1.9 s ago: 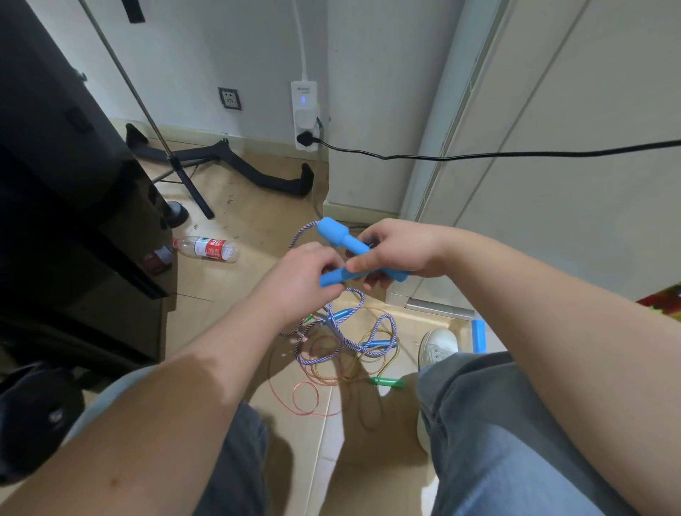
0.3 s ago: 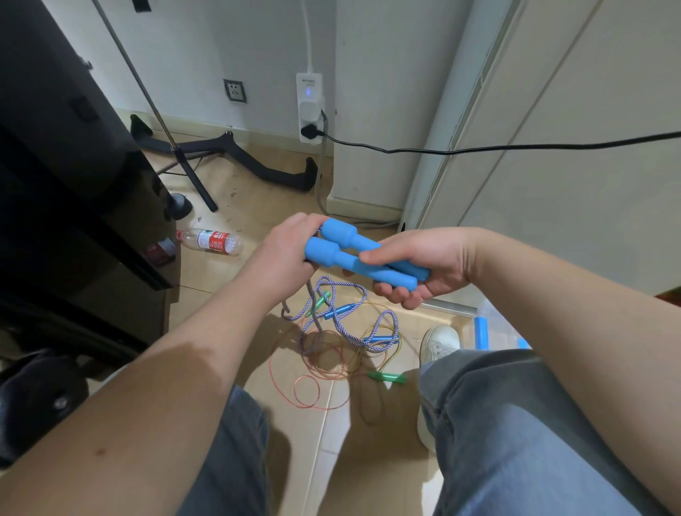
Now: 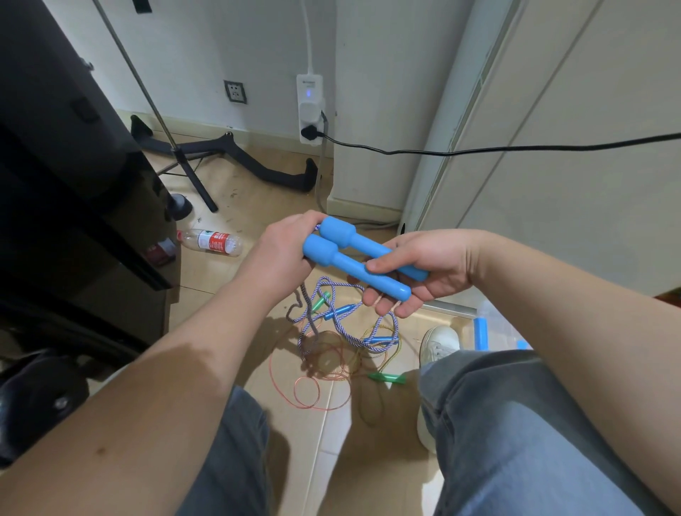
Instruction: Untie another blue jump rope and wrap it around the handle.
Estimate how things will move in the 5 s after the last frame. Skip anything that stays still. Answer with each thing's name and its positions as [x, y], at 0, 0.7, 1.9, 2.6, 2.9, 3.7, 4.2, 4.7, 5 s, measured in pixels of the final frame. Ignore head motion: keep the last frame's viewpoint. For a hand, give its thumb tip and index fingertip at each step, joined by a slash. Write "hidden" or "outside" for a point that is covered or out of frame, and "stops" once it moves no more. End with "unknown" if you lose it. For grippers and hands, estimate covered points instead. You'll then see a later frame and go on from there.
blue-handled jump rope with purple-white braided cord: [356, 257] [354, 204] [322, 227] [334, 320] [328, 228] [330, 314] [345, 217] [347, 266] [321, 332]
left hand: [306, 250]/[328, 221] [336, 241]/[325, 253] [317, 256]/[319, 268] [337, 247]/[320, 265] [319, 249]/[318, 279] [342, 257]/[309, 264] [323, 242]/[322, 270] [354, 269]/[331, 269] [342, 251]/[301, 267]
right hand: [367, 270]/[356, 281] [361, 220]/[358, 226] [333, 249]/[343, 253] [361, 325]/[361, 314] [344, 256]/[350, 251] [357, 315]/[369, 305] [365, 246]/[366, 247] [373, 275]/[373, 273] [354, 324]/[358, 315]

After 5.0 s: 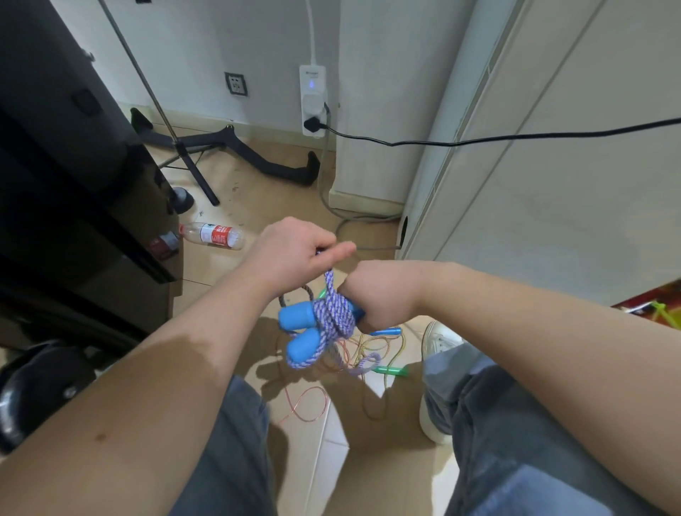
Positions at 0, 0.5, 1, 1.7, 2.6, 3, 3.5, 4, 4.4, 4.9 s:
blue-handled jump rope with purple-white braided cord: [328, 321] [346, 209] [342, 286] [367, 198] [333, 226] [355, 215] [354, 194] [396, 178] [391, 171] [379, 171]
green-handled jump rope with thin orange-red cord: [321, 383] [321, 383] [321, 383] [321, 383] [321, 383] [321, 383] [295, 354] [307, 333] [351, 342] [341, 339]
left hand: [349, 241]/[308, 257] [325, 228]/[328, 260] [359, 255]/[322, 261] [336, 241]/[328, 269] [313, 235]/[314, 237] [338, 238]/[342, 260] [345, 254]/[346, 272] [300, 287]/[303, 302] [356, 261]/[359, 237] [369, 274]/[371, 262]
right hand: [361, 314]/[364, 305] [358, 232]/[376, 232] [374, 282]/[381, 278] [378, 223]/[397, 224] [340, 275]/[360, 265] [364, 241]/[378, 242] [335, 231]/[340, 220] [381, 214]/[380, 203] [373, 213]/[369, 205] [359, 217]/[347, 189]

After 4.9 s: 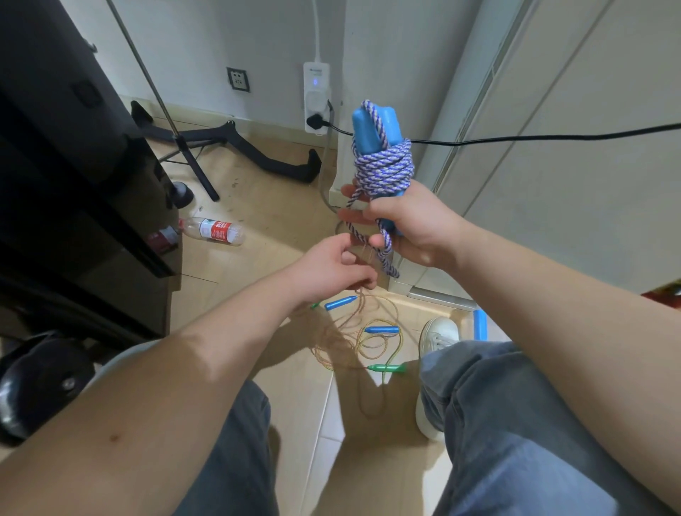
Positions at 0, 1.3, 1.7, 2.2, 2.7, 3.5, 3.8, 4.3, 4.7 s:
blue-handled jump rope with purple-white braided cord: [383, 168] [399, 196] [430, 164] [405, 175] [378, 174] [401, 180] [412, 194] [397, 177] [377, 177]
green-handled jump rope with thin orange-red cord: [349, 330] [349, 302] [330, 311] [353, 312] [368, 321] [344, 314] [360, 309] [353, 312] [355, 325]
left hand: [371, 271]/[373, 259] [326, 191]/[318, 211] [329, 287]/[312, 284] [335, 272]/[315, 269] [374, 252]/[382, 262] [343, 211]/[344, 234] [336, 212]/[310, 214] [334, 231]/[310, 259] [374, 249]/[354, 236]
right hand: [362, 214]/[351, 185] [396, 240]/[393, 221] [399, 206]/[412, 184] [388, 220]/[382, 192] [367, 226]/[351, 200] [392, 223]/[391, 205] [410, 232]/[407, 215] [382, 223]/[375, 200] [363, 229]/[356, 210]

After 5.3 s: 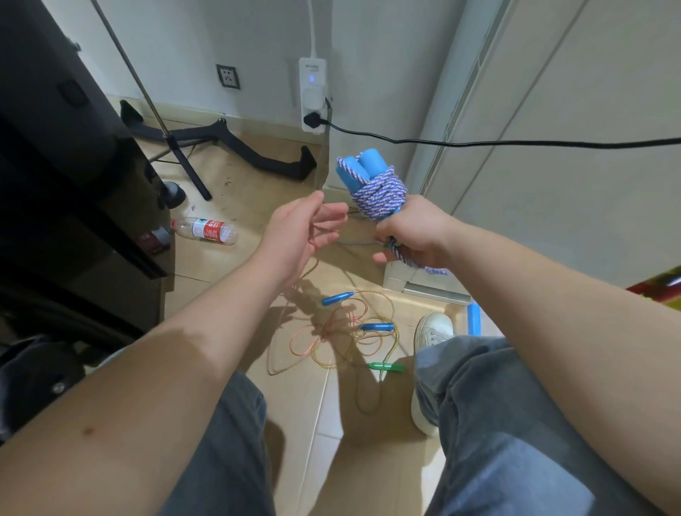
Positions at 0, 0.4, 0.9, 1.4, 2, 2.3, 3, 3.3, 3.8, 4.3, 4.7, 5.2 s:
blue-handled jump rope with purple-white braided cord: [379, 193] [389, 188] [355, 183] [368, 185] [372, 227] [343, 283] [340, 218] [344, 224] [344, 245] [342, 253] [343, 253] [352, 257]
green-handled jump rope with thin orange-red cord: [319, 330] [317, 343] [320, 357] stops
left hand: [320, 192]/[342, 207] [329, 212]/[332, 240] [365, 244]/[369, 213] [327, 217]/[323, 246] [345, 251]/[327, 266] [328, 225]/[321, 237] [307, 195]/[326, 200] [308, 223]/[328, 205] [318, 220]/[333, 208] [324, 223]/[334, 210] [329, 226]/[332, 218] [332, 243]/[345, 226]
right hand: [376, 238]/[373, 219] [385, 235]/[380, 216] [347, 233]/[338, 221] [385, 223]/[388, 210] [406, 234]/[405, 214] [366, 272]/[359, 255] [364, 234]/[362, 216] [365, 243]/[359, 217] [343, 203]/[326, 203] [366, 231]/[343, 233] [370, 235]/[343, 234] [365, 234]/[355, 220]

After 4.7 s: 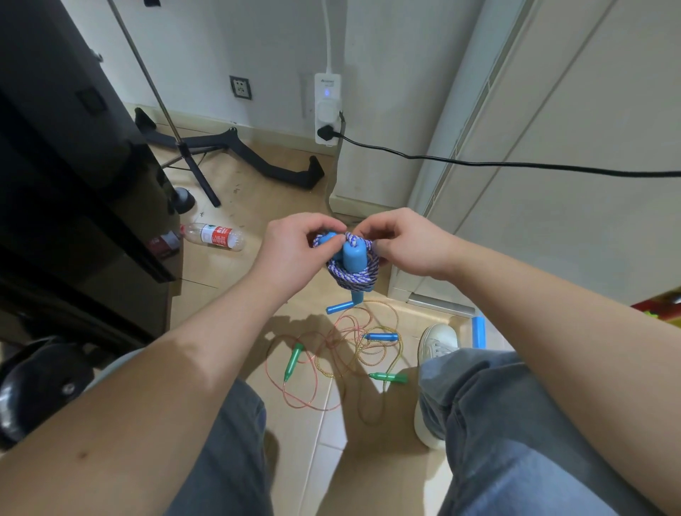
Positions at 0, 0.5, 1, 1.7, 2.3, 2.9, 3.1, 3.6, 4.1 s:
blue-handled jump rope with purple-white braided cord: [353, 264] [362, 267] [356, 263] [342, 267] [339, 269] [340, 271] [338, 274] [326, 273] [334, 278]
left hand: [340, 237]/[343, 229] [343, 253]/[356, 237] [335, 243]/[345, 233] [318, 234]/[325, 241] [365, 256]/[359, 237] [356, 271]/[355, 248] [354, 275]/[350, 248] [363, 265]/[346, 231] [373, 242]/[360, 241]
right hand: [380, 246]/[354, 245] [374, 245]/[365, 231] [362, 249]/[346, 236] [355, 257]/[337, 237] [349, 242]/[352, 245] [365, 210]/[372, 222] [359, 210]/[367, 220] [333, 207]/[332, 218] [360, 183]/[352, 198]

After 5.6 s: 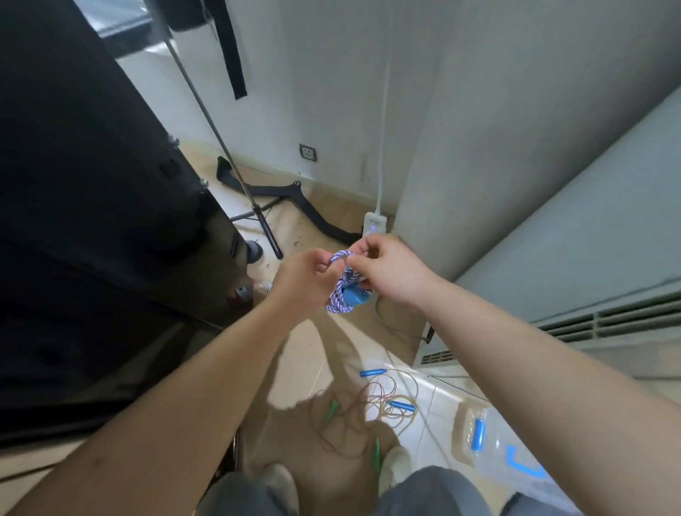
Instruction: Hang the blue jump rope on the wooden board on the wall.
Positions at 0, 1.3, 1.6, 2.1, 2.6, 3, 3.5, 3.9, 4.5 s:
blue-handled jump rope with purple-white braided cord: [346, 287] outside outside outside outside outside outside outside outside
left hand: [342, 258]/[338, 272] outside outside outside outside outside outside outside outside
right hand: [345, 257]/[349, 259] outside outside outside outside outside outside outside outside

